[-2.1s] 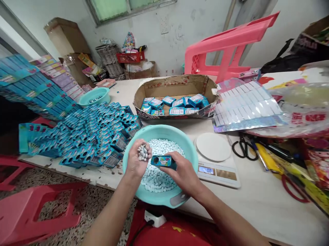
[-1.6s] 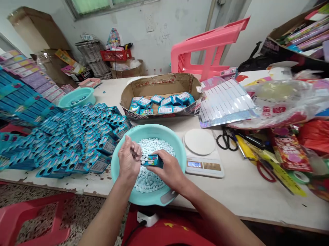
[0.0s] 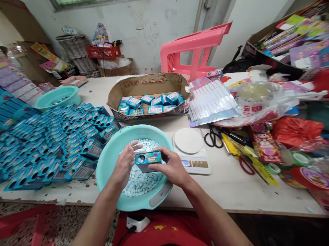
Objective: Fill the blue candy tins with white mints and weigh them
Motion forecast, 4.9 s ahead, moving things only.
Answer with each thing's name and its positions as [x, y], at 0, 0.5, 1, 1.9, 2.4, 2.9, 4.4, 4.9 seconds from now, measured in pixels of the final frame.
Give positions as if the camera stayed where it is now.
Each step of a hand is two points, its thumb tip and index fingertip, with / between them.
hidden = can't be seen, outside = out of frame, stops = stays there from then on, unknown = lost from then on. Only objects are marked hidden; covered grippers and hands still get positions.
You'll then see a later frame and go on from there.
blue candy tin: [149, 161] [193, 137] [193, 137] [170, 140] [153, 151] [192, 134] [181, 136] [151, 146]
left hand: [134, 147]/[139, 143] [141, 176]/[141, 168] [136, 171]/[135, 170] [132, 151]/[139, 151] [138, 145]/[142, 150] [148, 167]/[148, 158] [138, 158]/[142, 155] [138, 154]/[139, 151]
right hand: [151, 166]/[154, 153] [194, 138]/[199, 131] [229, 145]/[229, 142] [173, 144]/[172, 135] [161, 151]/[153, 146] [191, 138]/[195, 132] [182, 143]/[185, 134] [154, 151]/[155, 141]

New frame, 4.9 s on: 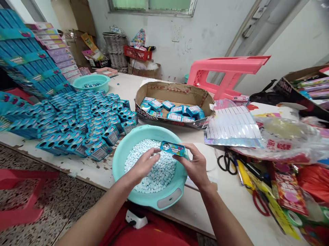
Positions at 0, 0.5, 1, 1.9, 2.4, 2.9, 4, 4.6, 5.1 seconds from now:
blue candy tin: [173, 149] [107, 132] [115, 135] [116, 138] stops
blue candy tin: hidden hidden [173, 116] [152, 146] [172, 147] [181, 147] [156, 164] [157, 162] [159, 160]
left hand: [160, 152]/[160, 150] [111, 134]/[102, 124] [114, 136]/[111, 130] [146, 141]/[146, 141] [163, 138]/[161, 130] [175, 182]/[173, 174] [145, 137]/[144, 144] [154, 136]/[152, 142] [155, 136]/[155, 143]
right hand: [176, 154]/[180, 145] [182, 132]/[186, 123] [173, 114]/[175, 112] [166, 152]/[172, 133] [170, 153]/[172, 142] [176, 149]/[183, 146] [153, 168]/[156, 158] [155, 167]/[156, 157] [157, 165]/[159, 156]

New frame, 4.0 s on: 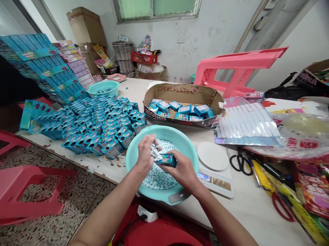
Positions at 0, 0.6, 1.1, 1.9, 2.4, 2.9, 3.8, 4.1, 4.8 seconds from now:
blue candy tin: [166, 161] [167, 158] [169, 157] [180, 155] [176, 154] [171, 158] [172, 158] [173, 157] [181, 153]
left hand: [155, 135]/[154, 142] [163, 134]/[161, 140] [164, 134]/[164, 140] [170, 187]/[162, 171] [166, 158]/[163, 155] [163, 135]/[160, 139] [167, 131]/[168, 140] [170, 133]/[169, 147] [164, 143]/[161, 151]
right hand: [164, 164]/[165, 155] [165, 163]/[166, 154] [166, 161]/[168, 153] [178, 158]/[182, 151] [175, 158]/[177, 151] [167, 163]/[170, 155] [168, 161]/[171, 153] [169, 161]/[172, 153] [179, 158]/[184, 148]

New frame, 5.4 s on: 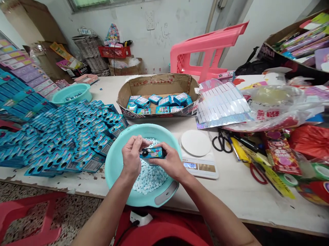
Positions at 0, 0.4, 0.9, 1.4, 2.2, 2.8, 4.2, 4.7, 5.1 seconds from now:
blue candy tin: [153, 154] [153, 155] [169, 148] [201, 137] [199, 138] [154, 156] [201, 140] stops
left hand: [142, 138]/[146, 144] [148, 140]/[150, 140] [144, 135]/[145, 137] [158, 184]/[160, 183] unknown
right hand: [149, 160]/[152, 150] [149, 163]/[151, 151] [168, 153]/[173, 142] [201, 138]/[207, 131] [210, 138]/[214, 131] [153, 161]/[157, 150] [215, 140]/[221, 132] [231, 143]/[228, 141] [205, 142]/[209, 136]

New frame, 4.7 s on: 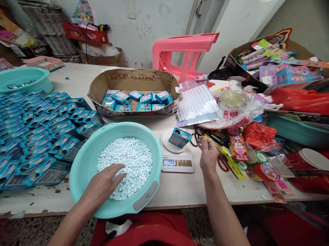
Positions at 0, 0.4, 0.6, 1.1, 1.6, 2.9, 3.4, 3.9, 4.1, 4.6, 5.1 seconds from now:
blue candy tin: [180, 138] [180, 138] [178, 137] [133, 147] [118, 162] [117, 164] [83, 168] [49, 171] [53, 175] stops
blue candy tin: [158, 107] [158, 107] [158, 107] [158, 107] [158, 107] [158, 107] [158, 107] [156, 107] [153, 94] [145, 142] [137, 151]
left hand: [124, 174]/[126, 167] [124, 173]/[126, 167] [122, 169]/[124, 164] [114, 154]/[120, 151] [102, 170]/[107, 148] [100, 177]/[105, 158] unknown
right hand: [204, 139]/[202, 138] [184, 139]/[187, 134] [176, 138]/[179, 133] [132, 154]/[132, 143] [116, 165]/[117, 153] [113, 171]/[114, 154] [156, 98]/[157, 95] [149, 100]/[152, 97] [149, 98]/[154, 92] [139, 145]/[147, 139] [132, 157]/[136, 146]

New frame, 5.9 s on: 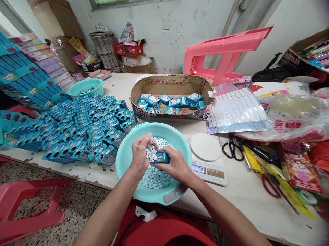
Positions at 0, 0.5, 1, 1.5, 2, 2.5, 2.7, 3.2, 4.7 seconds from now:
blue candy tin: [160, 158] [162, 154] [162, 152] [166, 153] [175, 145] [165, 153] [165, 154] [159, 161] [163, 157]
left hand: [152, 134]/[150, 143] [153, 131]/[151, 135] [155, 133]/[154, 135] [146, 131]/[147, 132] unknown
right hand: [156, 162]/[158, 153] [156, 160]/[158, 150] [158, 159]/[160, 149] [163, 159]/[166, 148] [174, 146]/[180, 139] [164, 156]/[166, 148] [164, 159]/[165, 150] [156, 166]/[157, 156] [160, 164]/[163, 152]

